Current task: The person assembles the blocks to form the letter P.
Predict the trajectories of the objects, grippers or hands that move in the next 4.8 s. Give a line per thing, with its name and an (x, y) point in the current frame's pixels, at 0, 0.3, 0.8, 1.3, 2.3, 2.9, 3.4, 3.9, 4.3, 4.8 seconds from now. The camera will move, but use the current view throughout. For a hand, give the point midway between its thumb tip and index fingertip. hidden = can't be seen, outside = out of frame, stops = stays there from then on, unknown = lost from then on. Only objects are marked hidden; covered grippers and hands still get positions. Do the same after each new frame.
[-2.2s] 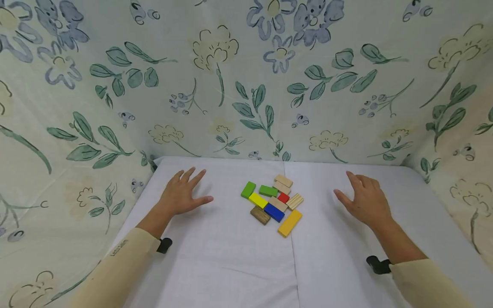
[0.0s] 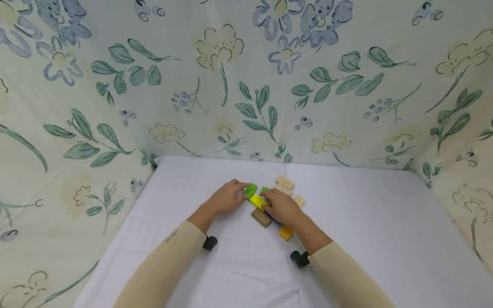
green block: (250, 191) (250, 191) (251, 189) (251, 188) (251, 178) (251, 174) stops
yellow block: (258, 201) (258, 201) (258, 201) (259, 203) (260, 205) (261, 204) (257, 200) (250, 188) stops
left hand: (253, 192) (252, 192) (255, 189) (255, 189) (256, 178) (254, 172) (254, 172) unknown
right hand: (264, 202) (262, 203) (259, 201) (263, 204) (263, 207) (264, 207) (261, 202) (253, 191) stops

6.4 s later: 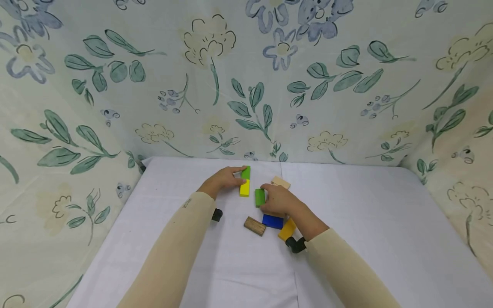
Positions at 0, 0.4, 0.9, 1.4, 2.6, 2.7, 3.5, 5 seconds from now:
green block: (260, 198) (252, 198) (243, 204) stops
dark brown wooden block: (255, 226) (255, 226) (255, 226) (255, 226) (255, 226) (254, 226) (251, 232) (241, 223)
right hand: (263, 199) (255, 201) (246, 208) (246, 207) (262, 223) (263, 226) (257, 233) (244, 227)

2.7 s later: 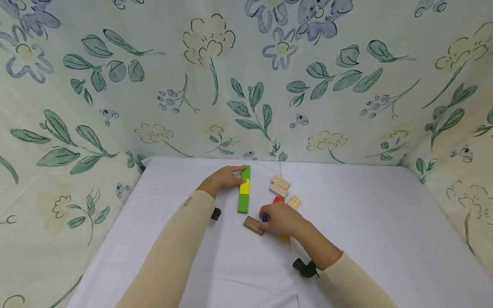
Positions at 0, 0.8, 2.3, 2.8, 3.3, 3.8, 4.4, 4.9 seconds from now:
dark brown wooden block: (254, 226) (250, 232) (241, 223) stops
long orange-yellow block: (283, 237) (283, 237) (283, 237) (283, 237) (283, 237) (291, 223) (289, 228) (282, 226)
right hand: (262, 226) (256, 233) (243, 227) (243, 227) (246, 226) (290, 222) (294, 233) (286, 229)

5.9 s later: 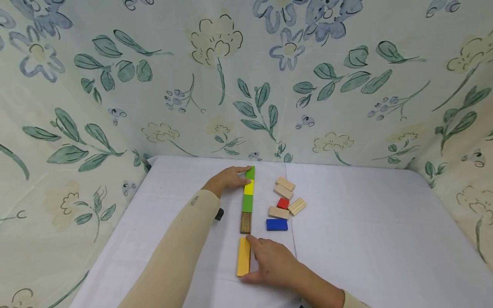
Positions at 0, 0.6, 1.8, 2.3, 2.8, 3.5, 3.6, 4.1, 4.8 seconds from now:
light wooden block: (283, 192) (283, 192) (283, 192) (283, 192) (282, 190) (265, 172) stops
right hand: (246, 260) (245, 258) (266, 223) (295, 199) (293, 198) (276, 173) (275, 173) (273, 173) (277, 168)

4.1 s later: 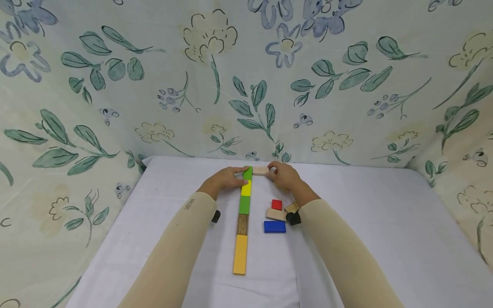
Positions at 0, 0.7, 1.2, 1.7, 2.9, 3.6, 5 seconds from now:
light wooden block: hidden hidden (283, 184) (282, 182) (277, 171) stops
right hand: (271, 173) (275, 168) (292, 189) (293, 186) (288, 173) (292, 172) (301, 213)

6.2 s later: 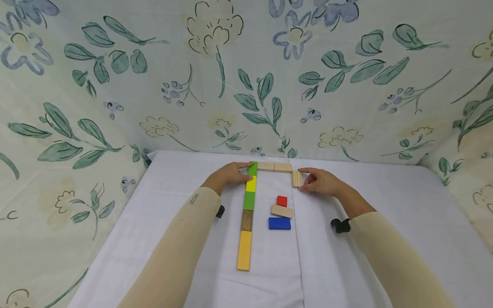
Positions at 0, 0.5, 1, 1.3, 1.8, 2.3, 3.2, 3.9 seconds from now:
light wooden block: (282, 211) (282, 211) (282, 211) (282, 211) (280, 212) (279, 212) (265, 198) (264, 197)
right hand: (303, 181) (303, 180) (305, 182) (298, 206) (294, 219) (291, 220) (275, 202) (275, 202)

